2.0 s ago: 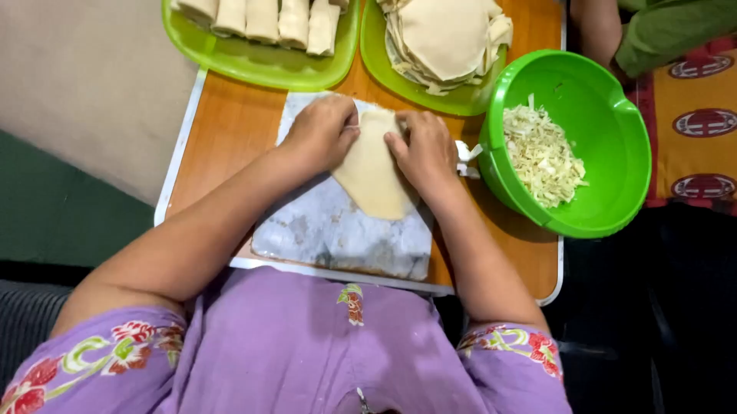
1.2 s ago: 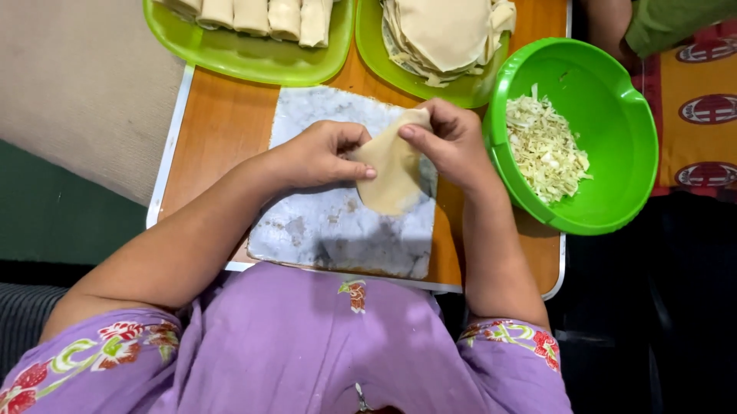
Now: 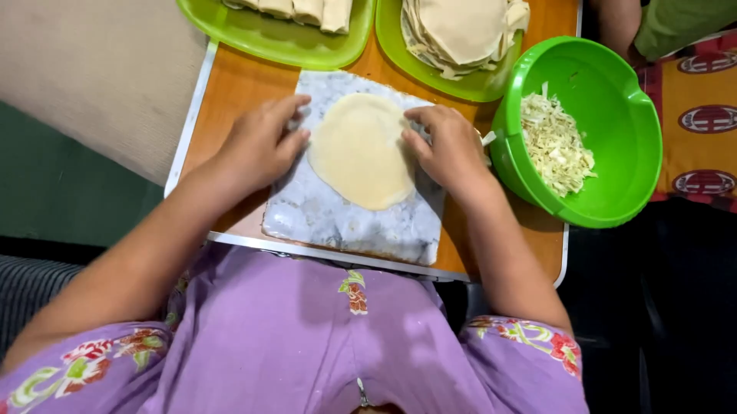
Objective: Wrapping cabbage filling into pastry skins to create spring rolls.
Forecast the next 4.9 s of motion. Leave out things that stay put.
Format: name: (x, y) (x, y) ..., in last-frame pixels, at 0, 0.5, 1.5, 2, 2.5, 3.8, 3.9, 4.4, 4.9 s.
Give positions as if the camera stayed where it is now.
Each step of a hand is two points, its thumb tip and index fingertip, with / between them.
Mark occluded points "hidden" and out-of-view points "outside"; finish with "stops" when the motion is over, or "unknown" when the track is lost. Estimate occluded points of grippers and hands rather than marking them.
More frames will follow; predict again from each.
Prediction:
round pastry wrapper: (362, 151) (360, 155) (353, 153) (353, 142) (359, 170) stops
crumpled white tissue: (485, 141) (485, 141) (485, 141) (485, 141) (485, 141) (446, 102) (448, 114) (464, 125) (492, 74)
left hand: (305, 136)/(307, 98) (366, 104)/(366, 90) (338, 75)/(340, 64) (337, 90)/(328, 87) (343, 103)/(341, 81) (449, 95)/(465, 62) (458, 91)/(472, 69) (482, 102)/(487, 106) (476, 77)/(503, 68)
right hand: (406, 134)/(409, 116) (390, 119)/(400, 118) (406, 133)/(402, 127) (384, 139)/(382, 132) (506, 98)/(513, 81) (456, 98)/(470, 71) (461, 112)/(476, 77) (471, 119)/(483, 103) (517, 61)/(513, 66)

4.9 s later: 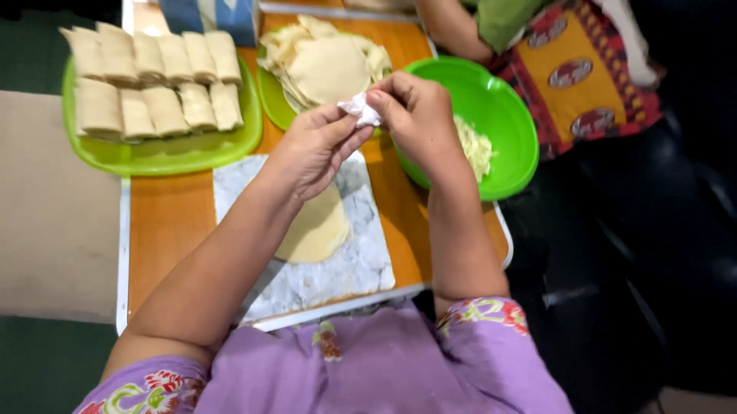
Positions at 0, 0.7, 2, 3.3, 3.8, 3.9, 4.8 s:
crumpled white tissue: (363, 109) (331, 85) (320, 94) (341, 69) (285, 126) (277, 138) (357, 68)
left hand: (354, 116)/(370, 102) (336, 97)/(346, 90) (313, 91)/(321, 65) (221, 51)/(340, 61) (205, 61)/(323, 45) (207, 60)/(322, 48) (245, 56)/(337, 58)
right hand: (373, 94)/(374, 98) (337, 76)/(348, 82) (319, 97)/(318, 86) (338, 70)/(340, 60) (286, 129)/(285, 102) (277, 138)/(274, 115) (362, 75)/(369, 42)

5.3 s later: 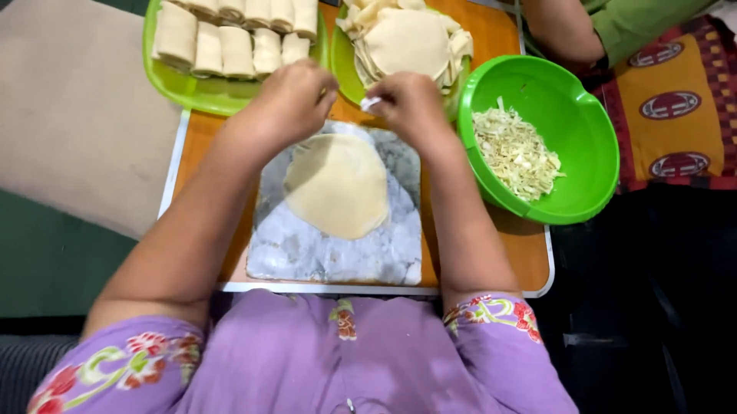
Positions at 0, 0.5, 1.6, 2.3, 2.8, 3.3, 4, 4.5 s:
crumpled white tissue: (371, 103) hidden hidden hidden hidden (439, 133) stops
left hand: (334, 86)/(336, 82) (295, 109)/(310, 90) (316, 119)/(326, 99) (310, 118)/(320, 96) (318, 120)/(322, 99) (318, 117)/(328, 94) stops
right hand: (373, 104)/(371, 92) (343, 104)/(342, 104) (444, 173)/(440, 172) (433, 172)/(427, 170) (433, 133)/(429, 133) (537, 121)/(552, 92) (505, 157)/(502, 118) (516, 143)/(515, 101)

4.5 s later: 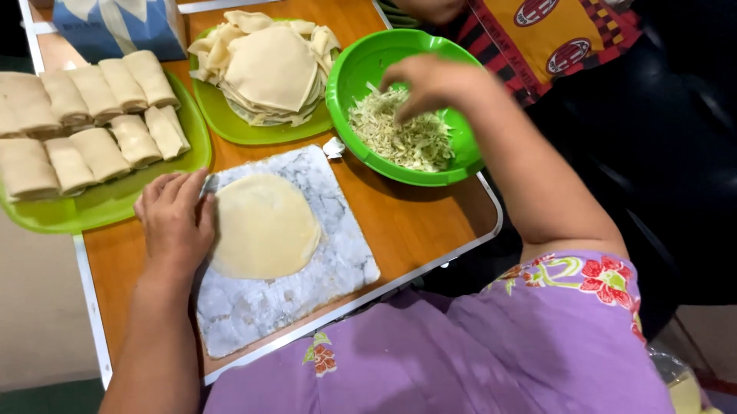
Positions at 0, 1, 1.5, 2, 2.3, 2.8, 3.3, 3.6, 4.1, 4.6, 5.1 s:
right hand: (400, 127)/(383, 91) (419, 119)/(407, 82) (426, 169)/(423, 116) (416, 105)/(402, 70) (387, 166)/(353, 130) (438, 109)/(417, 85) (438, 98)/(444, 85) (422, 133)/(415, 128) (415, 133)/(414, 121) (418, 145)/(413, 126) (430, 94)/(426, 87)

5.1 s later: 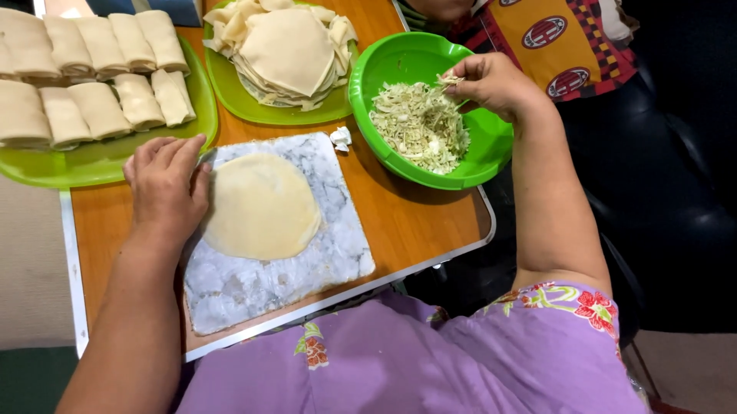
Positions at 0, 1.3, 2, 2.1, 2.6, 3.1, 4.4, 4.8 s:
pinch of shredded cabbage: (448, 84) (287, 178) (249, 222) (247, 219) (241, 229) (244, 225) (237, 231) (246, 228)
left hand: (206, 170)/(200, 141) (202, 167)/(193, 138) (203, 176)/(199, 156) (219, 200)/(218, 183) (241, 254)/(233, 221) (243, 240)/(233, 220) (241, 250)/(231, 219) (242, 243)/(233, 223)
right hand: (448, 90)/(445, 83) (290, 173)/(282, 169) (264, 220)/(246, 209) (264, 213)/(245, 201) (249, 215)/(245, 204) (258, 205)/(252, 195) (251, 230)/(246, 218) (253, 249)/(237, 213)

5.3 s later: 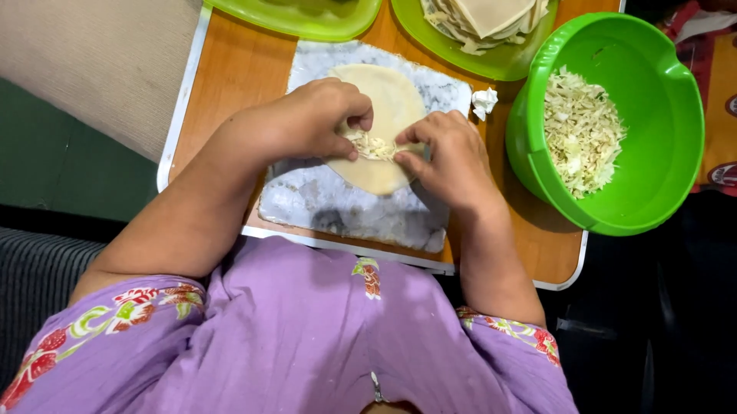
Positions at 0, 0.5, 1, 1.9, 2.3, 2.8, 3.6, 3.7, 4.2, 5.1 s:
round pastry wrapper: (378, 128) (378, 128) (378, 128) (382, 123) (379, 116) (381, 116) (380, 113) (383, 111) (372, 107) (366, 106)
pinch of shredded cabbage: (372, 146) (368, 148) (371, 148) (379, 156) (354, 146) hidden hidden hidden hidden hidden
left hand: (351, 157)/(360, 128) (351, 153)/(361, 131) (359, 161)/(365, 138) (367, 158)/(376, 148) (365, 180)/(372, 145) (364, 140)/(375, 126) (360, 137)/(365, 137) (367, 131)/(372, 134) (386, 169)/(384, 164) (406, 125)/(416, 101)
right hand: (397, 160)/(401, 137) (384, 152)/(388, 133) (373, 166)/(378, 131) (371, 187)/(370, 181) (384, 150)/(383, 146) (387, 135)/(386, 126) (381, 135)/(386, 132) (382, 136)/(386, 131) (409, 172)/(415, 139) (399, 158)/(398, 152)

